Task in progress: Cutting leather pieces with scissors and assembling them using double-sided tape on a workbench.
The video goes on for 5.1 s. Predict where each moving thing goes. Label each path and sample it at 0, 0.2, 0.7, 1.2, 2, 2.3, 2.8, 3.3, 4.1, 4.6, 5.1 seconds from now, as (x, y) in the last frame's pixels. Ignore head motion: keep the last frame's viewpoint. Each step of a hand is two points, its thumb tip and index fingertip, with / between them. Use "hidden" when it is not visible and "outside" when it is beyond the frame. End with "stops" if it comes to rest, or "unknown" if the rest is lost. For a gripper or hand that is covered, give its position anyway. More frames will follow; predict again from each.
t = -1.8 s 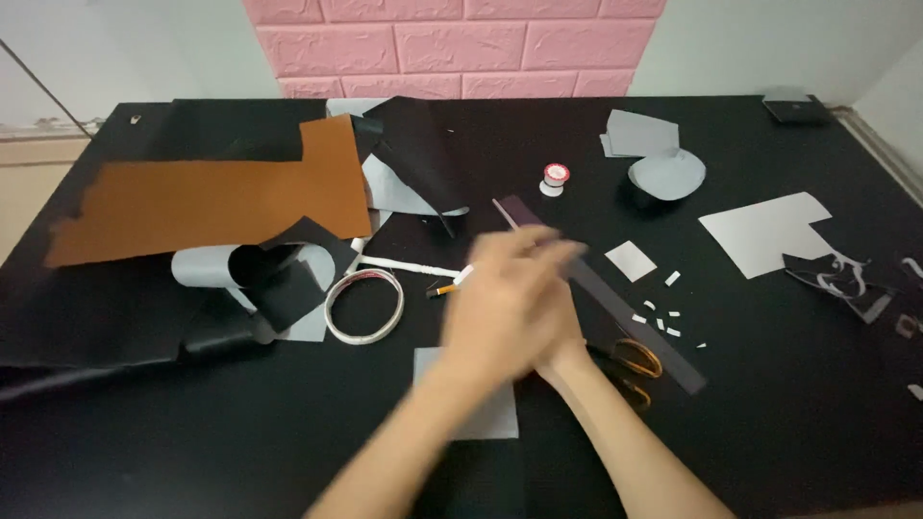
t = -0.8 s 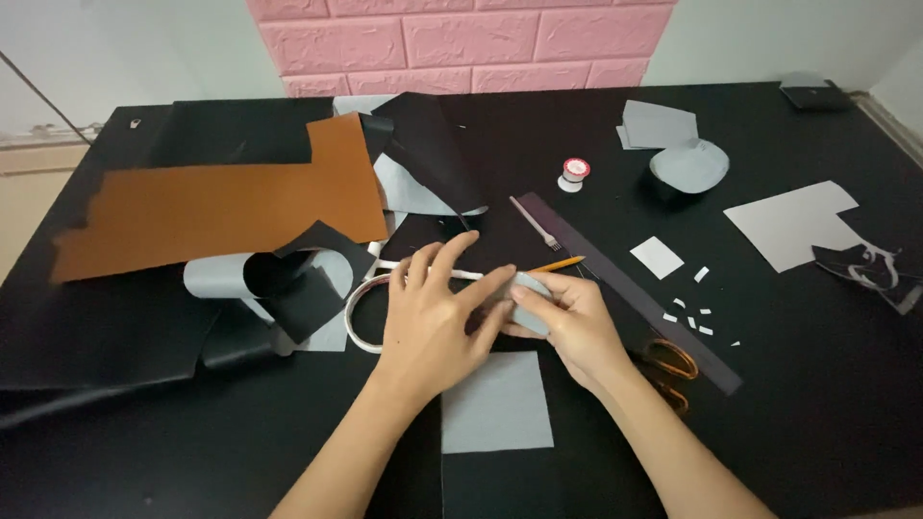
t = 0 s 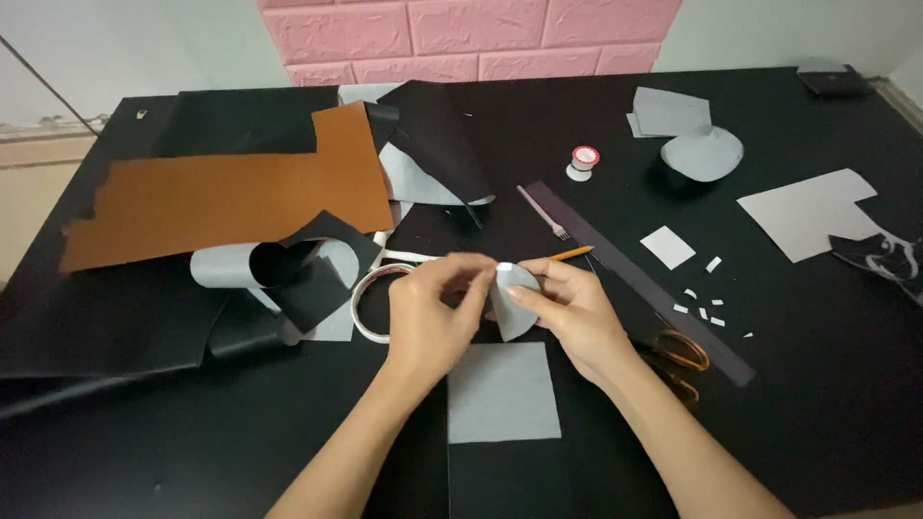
semicircular leather piece, black with grey back: (515, 300) (519, 303) (516, 309) (516, 309) (509, 312) (508, 319) (510, 329) (507, 320) (507, 307) stops
curled white tape backing strip: (505, 267) (509, 271) (505, 282) hidden hidden hidden (502, 291) (484, 279) (627, 295) (719, 306) (719, 306)
left hand: (494, 277)/(501, 263) (496, 280)/(504, 268) (495, 284)/(500, 271) (498, 285)/(501, 270) (496, 285)/(492, 273) (497, 285)/(495, 275) (494, 297)/(495, 291) (466, 273)/(468, 270) (723, 333)/(748, 273) (477, 300)/(475, 251) (483, 289)/(486, 269)
right hand: (505, 293)/(501, 269) (508, 292)/(501, 271) (514, 296)/(498, 277) (508, 301)/(494, 280) (499, 307)/(487, 287) (498, 298)/(484, 289) (508, 304)/(489, 297) (507, 299)/(490, 287) (491, 296)/(477, 287) stops

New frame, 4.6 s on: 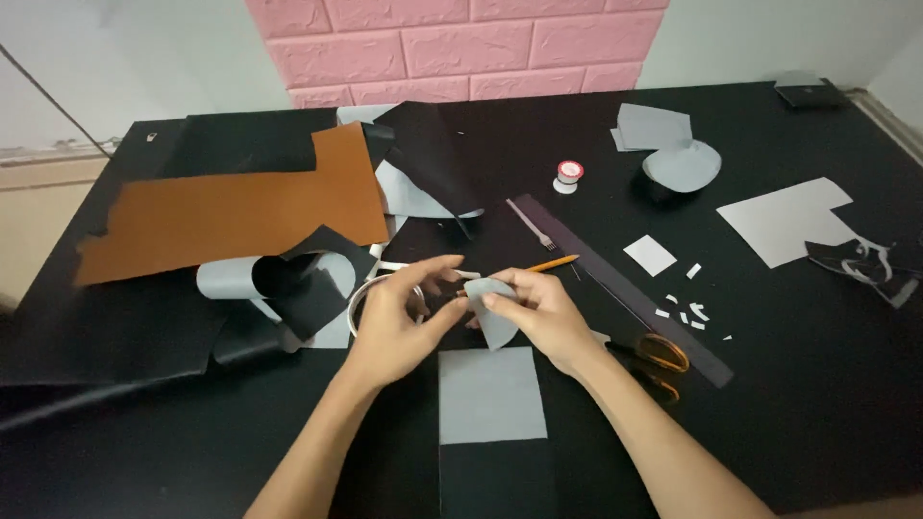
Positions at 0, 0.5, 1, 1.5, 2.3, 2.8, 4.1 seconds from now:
semicircular leather piece, black with grey back: (493, 313) (497, 315) (506, 306) (502, 308) (498, 306) (496, 314) (476, 291)
left hand: (464, 305)/(462, 259) (470, 295)/(473, 276) (466, 302)/(473, 282) (472, 293)/(481, 288) (467, 291)/(471, 290) (462, 295)/(469, 292) (445, 277)/(454, 276)
right hand: (480, 299)/(470, 288) (480, 302)/(468, 287) (492, 297)/(479, 279) (484, 297)/(477, 284) (487, 286)/(478, 281) (502, 295)/(481, 289) (518, 257)/(487, 292)

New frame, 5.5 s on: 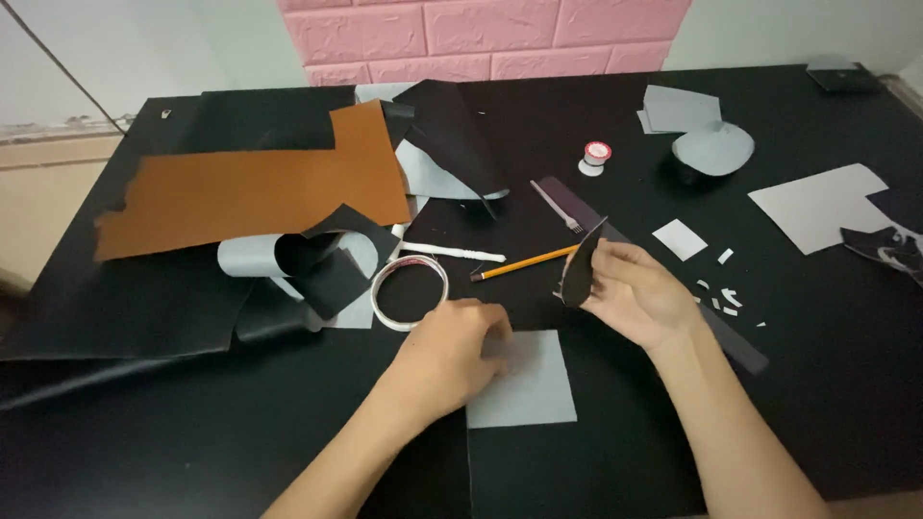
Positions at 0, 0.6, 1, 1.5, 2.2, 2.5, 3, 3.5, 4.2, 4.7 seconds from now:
semicircular leather piece, black with grey back: (580, 265) (558, 270) (507, 357) (507, 354) (512, 355) (507, 362) stops
rectangular black and grey leather panel: (522, 421) (534, 364) (528, 368) (517, 368) stops
left hand: (493, 372)/(505, 338) (498, 378)/(442, 359) (473, 296)/(474, 312) (493, 350)/(494, 304) (487, 332)/(491, 280) (439, 282)/(445, 251) (444, 285)/(448, 262) (454, 298)/(462, 280) stops
right hand: (587, 255)/(591, 256) (566, 261)/(585, 276) (499, 341)/(502, 346) (494, 332)/(497, 342) (508, 330)/(507, 337) (503, 343)/(502, 350) (496, 345)/(502, 347) stops

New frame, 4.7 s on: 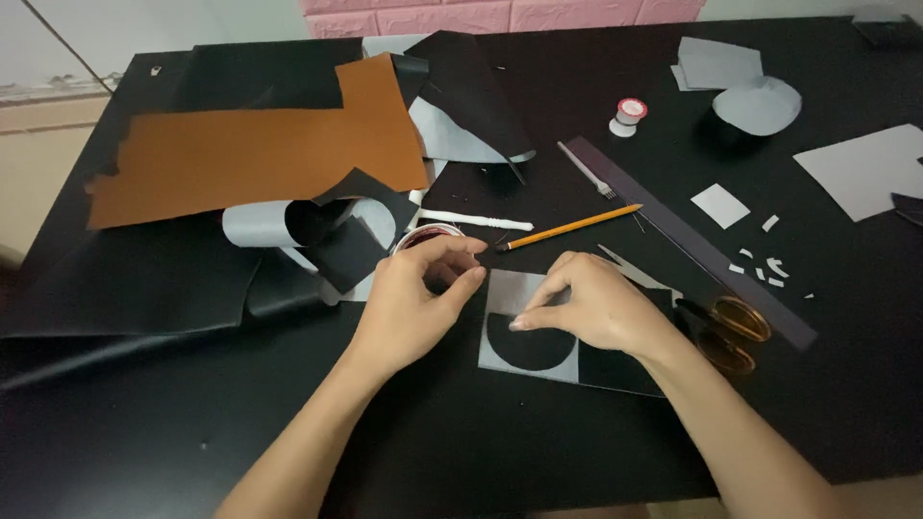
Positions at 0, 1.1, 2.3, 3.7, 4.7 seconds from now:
left hand: (477, 273)/(483, 248) (483, 292)/(492, 256) (500, 307)/(509, 266) (534, 333)/(527, 341) (525, 331)/(521, 332)
right hand: (521, 324)/(523, 319) (520, 321)/(523, 317) (537, 371)/(497, 329) (590, 315)/(564, 280) (622, 320)/(571, 313)

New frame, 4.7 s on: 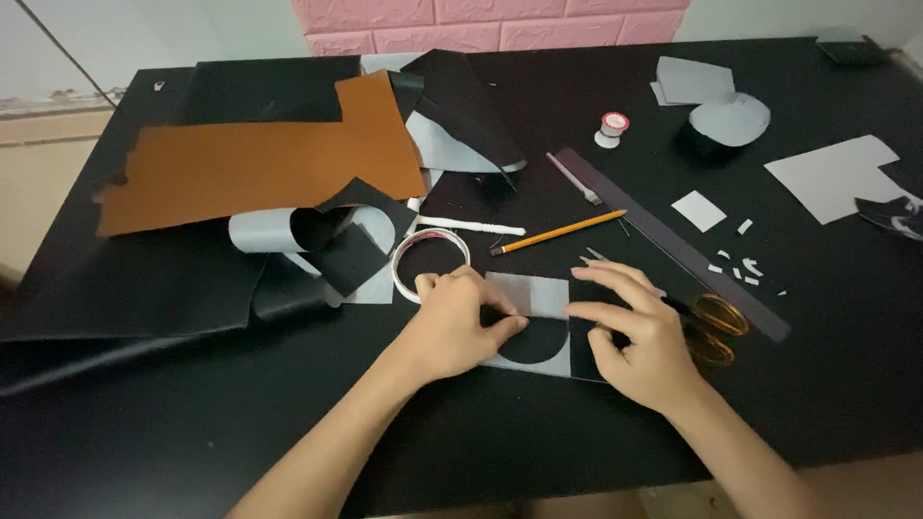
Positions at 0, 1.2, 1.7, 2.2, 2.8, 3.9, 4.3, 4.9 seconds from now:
semicircular leather piece, black with grey back: (532, 339) (527, 338) (515, 338) (516, 339) (518, 340) (520, 341) (526, 354) (533, 318)
rectangular black and grey leather panel: (570, 330) (570, 330) (570, 330) (570, 330) (570, 330) (570, 330) (582, 337) (594, 279)
left hand: (520, 324)/(517, 326) (516, 336)/(511, 268) (485, 312)/(467, 248) (486, 312)/(470, 252) (473, 273)/(474, 251) (451, 253)/(461, 242) (539, 360)/(502, 293) (528, 306)/(499, 245)
right hand: (609, 312)/(563, 307) (590, 328)/(567, 334) (538, 362)/(532, 308) (478, 437)/(476, 341) (437, 415)/(490, 319) (519, 369)/(519, 310) (625, 327)/(603, 306) (609, 326)/(640, 259)

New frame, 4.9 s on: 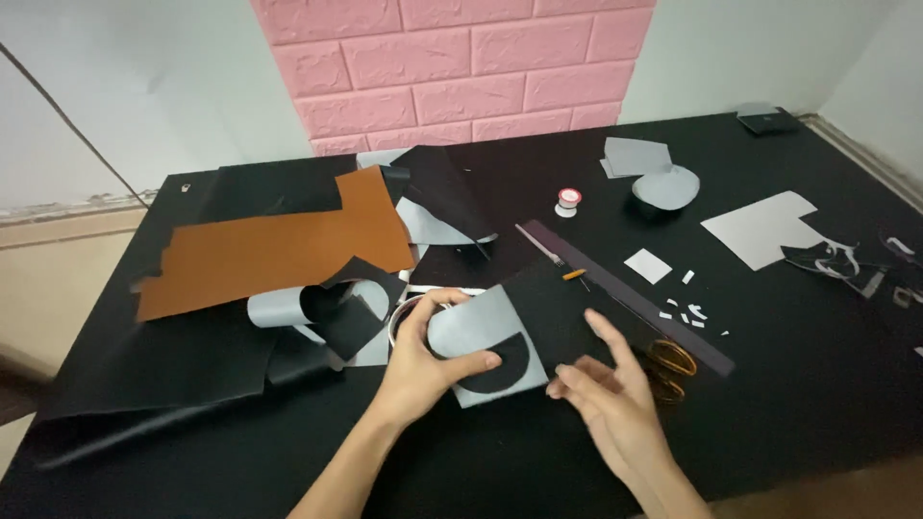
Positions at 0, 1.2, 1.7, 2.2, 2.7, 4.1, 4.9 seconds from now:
semicircular leather piece, black with grey back: (495, 366) (479, 319) (467, 399) (445, 333) (450, 327) hidden hidden
rectangular black and grey leather panel: (525, 333) (509, 284) (465, 354) (419, 296) (413, 296) (489, 336) (479, 342)
scissors with amber handles: (645, 356) (645, 356) (645, 356) (645, 356) (621, 341) (551, 298) (552, 301)
left hand: (495, 358)/(469, 308) (460, 320)/(457, 338) (474, 323)/(442, 359) (391, 280)/(400, 257) (418, 300)/(408, 276) (466, 322)/(458, 310) (446, 298)/(450, 304)
right hand: (565, 370)/(591, 311) (510, 306)/(519, 273) (486, 372)/(484, 320) (616, 347)/(605, 321) (638, 376)/(627, 329) (499, 333)/(517, 294) (496, 327)/(516, 301)

